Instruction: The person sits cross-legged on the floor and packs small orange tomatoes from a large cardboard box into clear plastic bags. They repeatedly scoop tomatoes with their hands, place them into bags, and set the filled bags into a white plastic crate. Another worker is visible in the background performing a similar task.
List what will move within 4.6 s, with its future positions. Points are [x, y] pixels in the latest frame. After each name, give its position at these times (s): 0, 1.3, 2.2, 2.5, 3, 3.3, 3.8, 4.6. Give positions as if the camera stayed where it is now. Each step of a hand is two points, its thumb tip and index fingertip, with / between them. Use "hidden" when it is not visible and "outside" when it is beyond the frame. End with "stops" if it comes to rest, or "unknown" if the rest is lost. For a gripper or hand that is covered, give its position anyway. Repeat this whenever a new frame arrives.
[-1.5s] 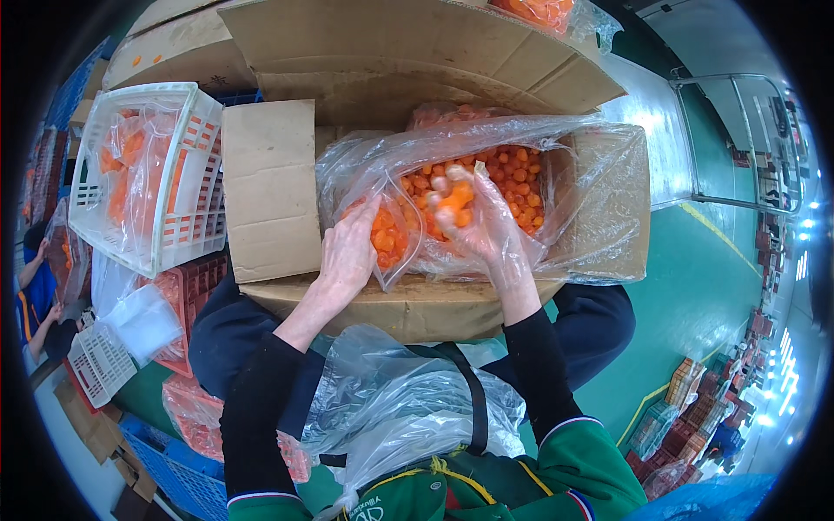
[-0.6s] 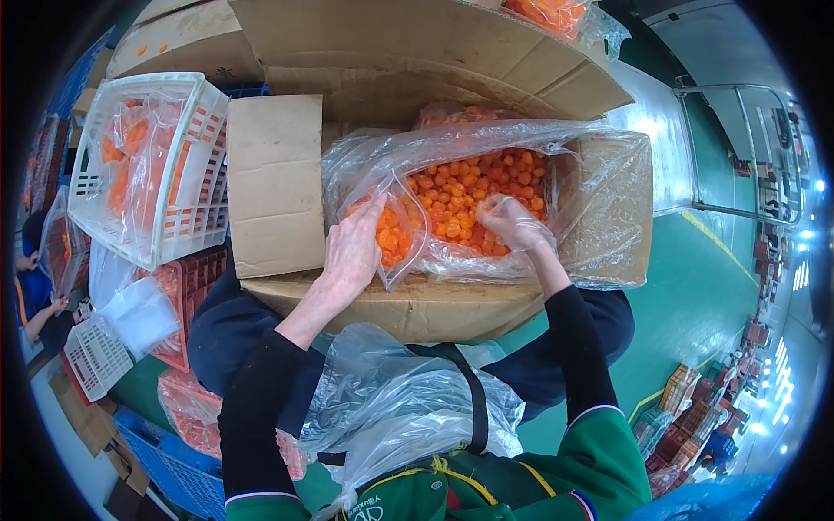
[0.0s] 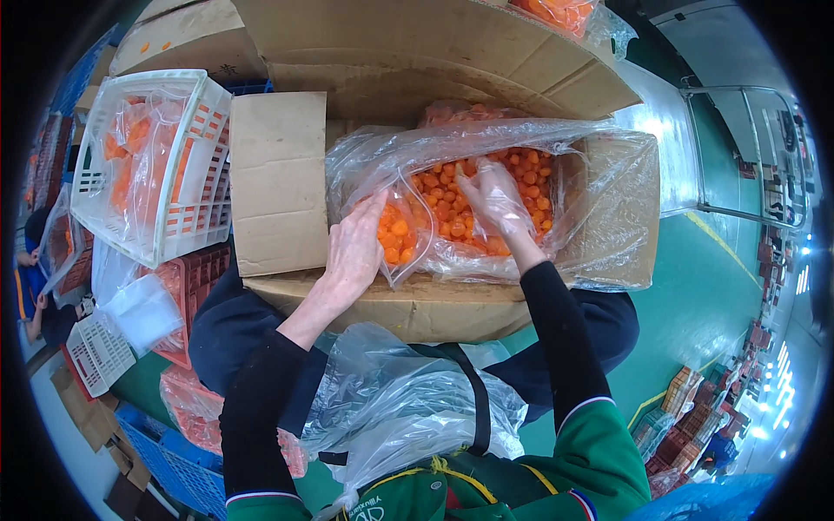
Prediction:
right hand: [459, 177]/[473, 167] [449, 190]/[414, 187] [425, 175]/[433, 172] [445, 172]/[451, 180] [434, 126]/[443, 102] [455, 210]/[467, 197] [471, 188]/[470, 186] [453, 222]/[461, 218]

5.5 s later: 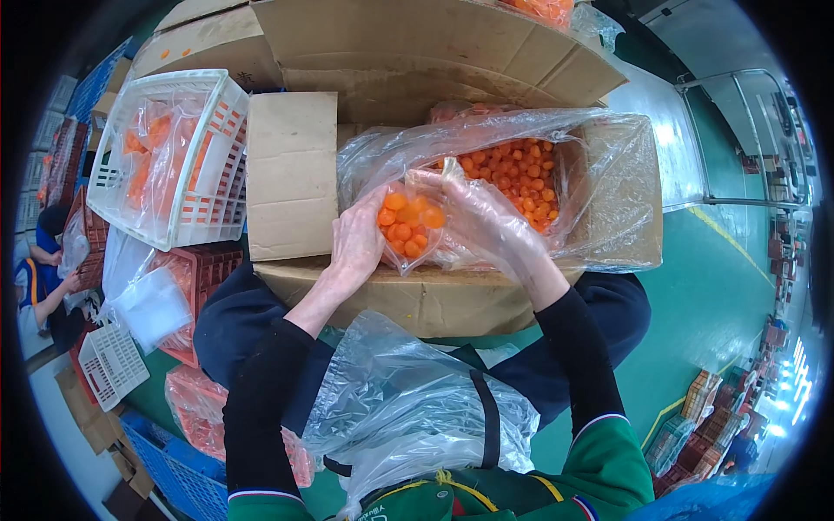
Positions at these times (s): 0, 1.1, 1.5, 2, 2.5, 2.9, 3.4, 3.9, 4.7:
handful of orange tomatoes: hidden hidden hidden hidden hidden [495, 193] [453, 190] hidden hidden
right hand: [448, 181]/[419, 185] [509, 177]/[497, 178] [512, 165]/[497, 167] [452, 171]/[438, 171] [462, 216]/[472, 202] [496, 165]/[479, 175] [473, 150]/[440, 165] [470, 184]/[470, 175] [445, 173]/[448, 165]

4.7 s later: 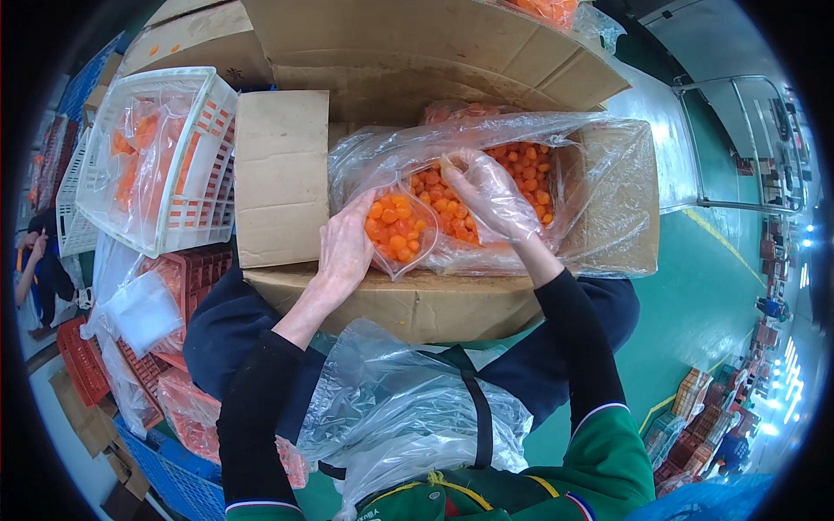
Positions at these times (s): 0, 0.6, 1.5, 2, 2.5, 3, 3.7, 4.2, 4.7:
clear zip bag of orange tomatoes: [396, 225] [397, 227] [396, 226] [395, 227] [373, 235] [375, 234] [382, 230] [389, 229] [396, 228]
handful of orange tomatoes: hidden hidden hidden hidden hidden hidden [517, 188] [517, 189] [477, 209]
left hand: [357, 227]/[371, 190] [359, 228]/[374, 192] [362, 228]/[377, 191] [358, 234]/[370, 194] [317, 246]/[336, 202] [330, 233]/[337, 190] [345, 217]/[345, 216] [358, 218]/[358, 215] [364, 215]/[364, 214]
right hand: [439, 177]/[441, 168] [453, 206]/[447, 197] [462, 175]/[430, 188] [432, 217]/[445, 203] [414, 228]/[414, 222] [502, 154]/[522, 155] [529, 167]/[519, 166] [546, 171]/[523, 166] [524, 183]/[484, 169]

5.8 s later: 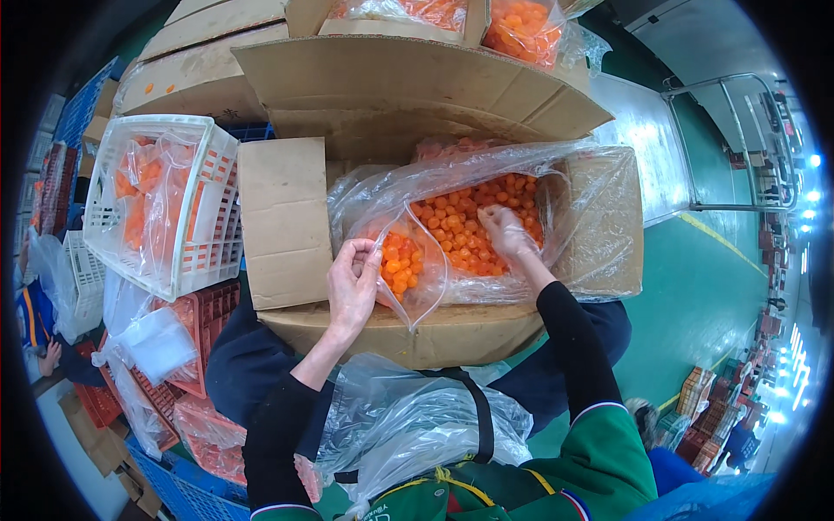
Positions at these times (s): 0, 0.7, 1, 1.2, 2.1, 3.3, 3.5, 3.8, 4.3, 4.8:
handful of orange tomatoes: hidden hidden [483, 221] [486, 228] hidden hidden hidden [492, 237] [503, 225] [468, 234]
right hand: [478, 216]/[481, 218] [462, 209]/[469, 203] [489, 200]/[480, 202] [492, 207]/[477, 208] [450, 215]/[452, 213] [488, 233]/[510, 225] [475, 257]/[498, 239] [491, 244]/[493, 237] [515, 210]/[503, 206] [482, 223]/[463, 211]

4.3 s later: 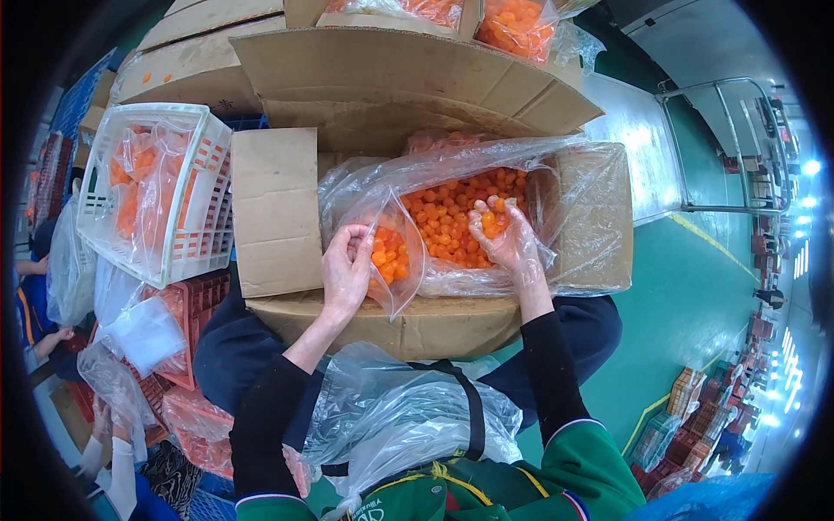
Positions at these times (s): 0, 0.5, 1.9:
handful of orange tomatoes: [494, 219] [458, 225] hidden
right hand: [506, 204]/[494, 200] [472, 214]/[454, 202] [447, 256]/[451, 247]

